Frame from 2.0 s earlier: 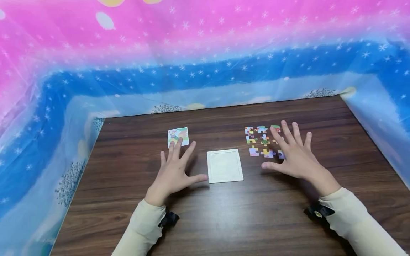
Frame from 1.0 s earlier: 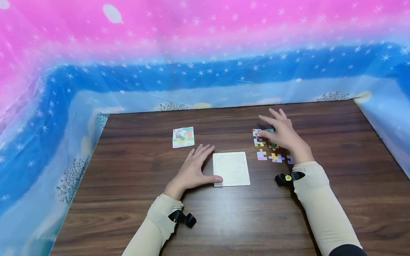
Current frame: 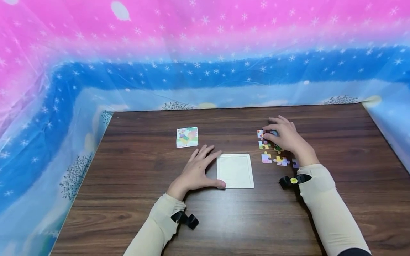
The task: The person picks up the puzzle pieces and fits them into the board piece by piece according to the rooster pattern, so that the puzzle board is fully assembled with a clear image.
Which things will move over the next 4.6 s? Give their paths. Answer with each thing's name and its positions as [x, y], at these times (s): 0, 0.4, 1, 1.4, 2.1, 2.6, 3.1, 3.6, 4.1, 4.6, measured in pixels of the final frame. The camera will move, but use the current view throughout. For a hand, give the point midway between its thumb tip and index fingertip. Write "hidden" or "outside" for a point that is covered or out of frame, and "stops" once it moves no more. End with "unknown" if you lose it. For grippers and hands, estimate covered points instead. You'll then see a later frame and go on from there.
multicolored rooster-head corner puzzle piece: [261, 134] [261, 134] [261, 133] [261, 133] [259, 131] [245, 140] [232, 158] [230, 160] [224, 160] [224, 161]
right hand: [258, 133] [259, 133] [257, 133] [257, 132] [256, 131] [243, 140] [230, 156] [228, 159] [222, 161] [230, 153]

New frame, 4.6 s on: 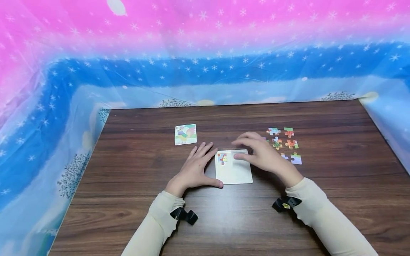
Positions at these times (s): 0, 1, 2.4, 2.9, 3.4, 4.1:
purple and green corner puzzle piece: [296, 159] [296, 159] [295, 160] [271, 166] [246, 174] [243, 173]
right hand: [229, 150] [292, 157] [290, 160] [268, 165] [244, 172] [238, 172]

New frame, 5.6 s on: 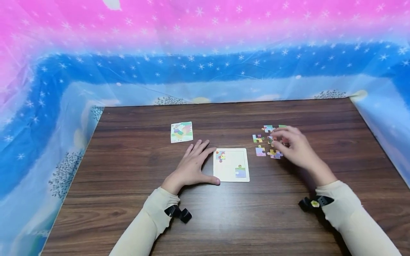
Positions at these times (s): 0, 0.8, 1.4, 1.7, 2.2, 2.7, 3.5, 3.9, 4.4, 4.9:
green and red corner puzzle piece: [283, 127] [283, 127] [284, 129] [275, 138] [244, 150] [238, 155] stops
right hand: [264, 139] [277, 128] [278, 129] [269, 136] [240, 149] [231, 153] [234, 160] [238, 166] [255, 148] [256, 154]

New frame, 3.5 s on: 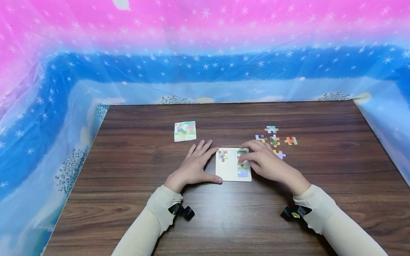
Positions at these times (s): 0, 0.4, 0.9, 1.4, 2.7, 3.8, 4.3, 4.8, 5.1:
pink-lilac corner puzzle piece: [263, 152] [263, 152] [263, 152] [261, 153] [223, 173] stops
yellow and purple edge puzzle piece: [279, 154] [279, 154] [279, 154] [279, 154] [279, 154] [279, 154] [273, 161] [244, 168] [233, 171]
right hand: [237, 160] [240, 165] [258, 148] [258, 154] [221, 170] [272, 153] [269, 161] [242, 167] [232, 172]

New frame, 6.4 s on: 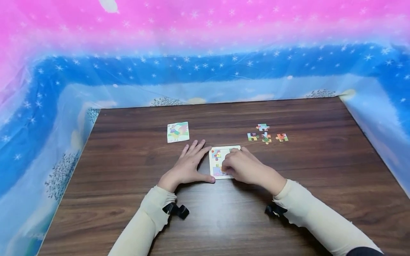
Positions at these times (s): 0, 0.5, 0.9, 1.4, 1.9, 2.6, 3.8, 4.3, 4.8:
orange-red edge puzzle piece: [282, 137] [282, 137] [282, 137] [282, 139] [283, 143] [262, 148] [234, 161] stops
right hand: [220, 171] [245, 150] [270, 138] [274, 140] [278, 143] [258, 149] [230, 159] [229, 159] [237, 153]

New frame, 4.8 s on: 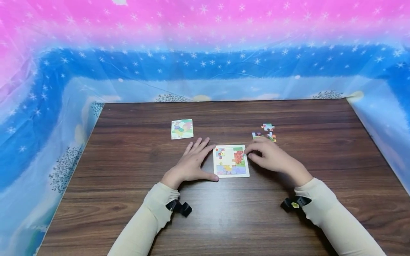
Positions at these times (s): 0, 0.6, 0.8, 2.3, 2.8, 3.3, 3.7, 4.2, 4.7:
light blue edge puzzle piece: [268, 127] [268, 127] [267, 127] [262, 132] [254, 136] [235, 147] [230, 150] stops
right hand: [241, 152] [266, 126] [266, 128] [256, 133] [248, 136] [230, 147] [224, 151] stops

